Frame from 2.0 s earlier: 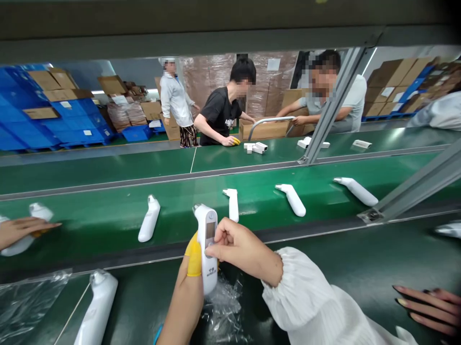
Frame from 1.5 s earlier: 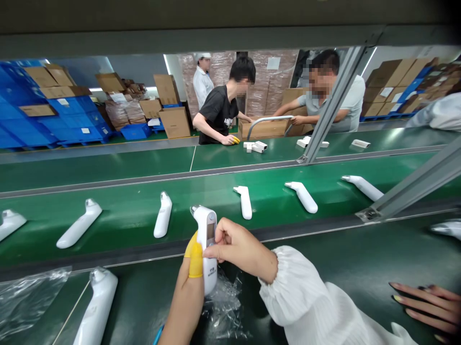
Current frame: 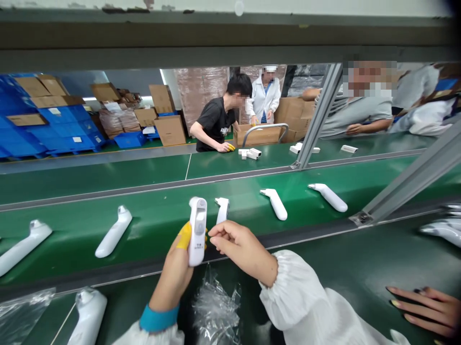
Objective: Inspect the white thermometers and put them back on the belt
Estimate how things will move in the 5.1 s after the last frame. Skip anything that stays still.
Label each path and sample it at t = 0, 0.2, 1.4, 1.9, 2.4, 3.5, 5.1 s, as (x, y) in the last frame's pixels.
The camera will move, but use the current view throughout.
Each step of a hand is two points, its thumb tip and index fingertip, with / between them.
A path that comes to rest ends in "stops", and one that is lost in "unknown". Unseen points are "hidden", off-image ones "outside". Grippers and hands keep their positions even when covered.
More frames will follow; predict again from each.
white ear thermometer: (197, 231) (202, 244) (206, 237) (288, 202) stops
white ear thermometer: (114, 233) (114, 233) (114, 233) (170, 218) (197, 245) (197, 239) (230, 212)
white ear thermometer: (25, 246) (25, 246) (25, 246) (25, 246) (25, 246) (25, 246) (204, 240)
left hand: (194, 223)/(202, 221) (199, 239)/(206, 230) (194, 238)/(192, 226) (193, 215)/(182, 211) (193, 239)/(200, 229) (195, 243)/(196, 228) (197, 238)/(204, 230)
right hand: (213, 242)/(211, 243) (203, 246)/(210, 242) (228, 239)/(226, 243) (222, 311)/(224, 314) (203, 244)/(204, 243) (210, 247)/(211, 254) (203, 246)/(211, 243)

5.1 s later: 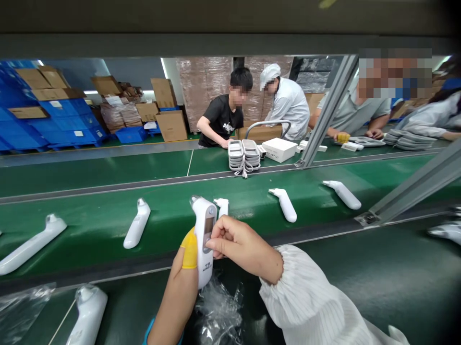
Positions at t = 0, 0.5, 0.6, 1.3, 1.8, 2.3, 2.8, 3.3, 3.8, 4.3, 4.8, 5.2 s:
white ear thermometer: (205, 241) (207, 222) (207, 220) (209, 210) (347, 196) stops
white ear thermometer: (137, 224) (137, 224) (137, 224) (137, 224) (193, 231) (205, 246) (203, 246) (187, 236) (289, 208) stops
white ear thermometer: (32, 244) (32, 244) (32, 244) (32, 244) (32, 244) (32, 244) (32, 244) (32, 244) (156, 217) (176, 247) (191, 244) (188, 240)

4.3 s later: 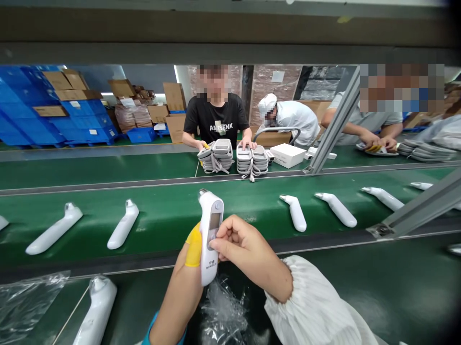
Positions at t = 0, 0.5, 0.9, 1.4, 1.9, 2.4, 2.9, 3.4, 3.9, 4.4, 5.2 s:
white ear thermometer: (210, 238) (213, 239) (210, 235) (211, 225) (211, 220) (211, 220) hidden hidden hidden hidden hidden
white ear thermometer: (123, 225) (123, 225) (123, 225) (123, 225) (186, 212) (219, 236) (217, 236) (214, 226) (314, 207) stops
white ear thermometer: (54, 230) (54, 230) (54, 230) (54, 230) (54, 230) (54, 230) (54, 230) (54, 230) (54, 230) (203, 222) (222, 229)
left hand: (205, 234)/(213, 223) (204, 237)/(209, 225) (201, 232)/(204, 220) unknown
right hand: (210, 244)/(218, 241) (211, 247)/(222, 242) (217, 240)/(219, 243) (230, 285)/(228, 284) (221, 247)/(218, 254) (211, 247)/(226, 242) (209, 246)/(227, 240) (232, 233)/(231, 239) (223, 306)/(223, 304) (216, 234)/(213, 232) (208, 243)/(223, 237)

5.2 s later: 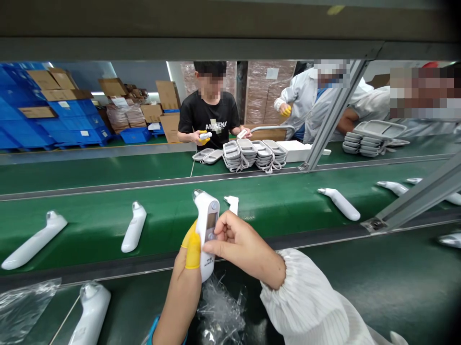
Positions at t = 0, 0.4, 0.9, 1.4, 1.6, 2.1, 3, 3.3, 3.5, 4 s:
white ear thermometer: (207, 235) (201, 232) (197, 211) (324, 204) stops
white ear thermometer: (134, 228) (134, 228) (134, 228) (179, 217) hidden (211, 231) (181, 218) (187, 214) (260, 213) (260, 213)
white ear thermometer: (35, 241) (35, 241) (35, 241) (35, 241) (35, 241) (35, 241) (35, 241) (35, 241) (152, 215) hidden
left hand: (201, 236)/(204, 219) (200, 232)/(199, 217) (202, 218)/(196, 212) (183, 216)/(183, 211) (195, 221)/(201, 209) (204, 234)/(205, 218) (183, 216)/(180, 206) (193, 218)/(183, 212) (169, 216)/(157, 214) (208, 231)/(214, 219)
right hand: (203, 246)/(218, 238) (212, 238)/(215, 241) (222, 290)/(220, 288) (216, 248)/(212, 253) (211, 233)/(209, 233) (210, 241)/(221, 237) (227, 243)/(224, 247) (216, 302)/(216, 298) (217, 270)/(219, 278) (214, 239)/(220, 237)

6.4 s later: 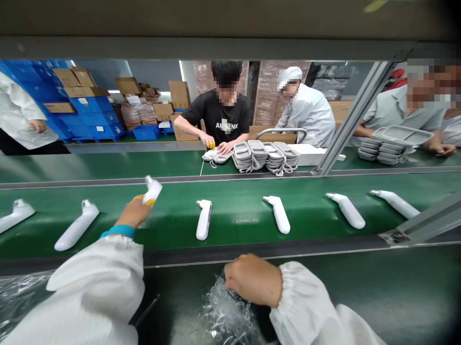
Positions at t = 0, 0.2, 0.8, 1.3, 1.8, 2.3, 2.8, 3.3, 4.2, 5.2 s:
white ear thermometer: hidden (210, 218) (244, 238) (236, 237) (208, 219) (320, 211) stops
white ear thermometer: (77, 226) (77, 226) (77, 226) (77, 226) (77, 226) (152, 210) (223, 243) (226, 247) (218, 238) (201, 214)
white ear thermometer: (14, 217) (14, 217) (14, 217) (14, 217) (14, 217) (14, 217) (14, 217) (14, 217) (14, 217) (220, 236)
right hand: (227, 283)/(231, 287) (232, 242)/(227, 246) (229, 244)/(240, 241) (232, 238)/(238, 240) (247, 242)/(244, 247) (228, 286)/(231, 292) (225, 247)/(227, 245) (226, 251)/(235, 248) (245, 240)/(242, 244) (229, 243)/(224, 242)

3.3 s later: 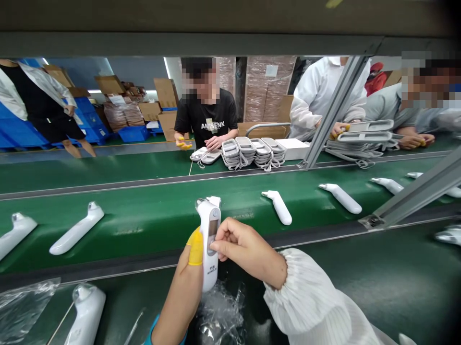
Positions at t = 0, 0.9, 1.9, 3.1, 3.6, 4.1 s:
white ear thermometer: (210, 245) (204, 236) (186, 214) stops
white ear thermometer: (76, 229) (76, 229) (201, 235) (208, 235) (174, 210) (184, 220)
white ear thermometer: (14, 235) (14, 235) (14, 235) (14, 235) (14, 235) (157, 217)
left hand: (206, 235)/(211, 227) (195, 231)/(197, 222) (193, 222)/(207, 228) (206, 237)/(206, 227) (181, 215)/(171, 211) (164, 212)/(167, 213)
right hand: (210, 249)/(219, 245) (231, 236)/(228, 240) (213, 240)/(208, 241) (216, 246)/(217, 251) (219, 302)/(218, 298) (213, 249)/(206, 252)

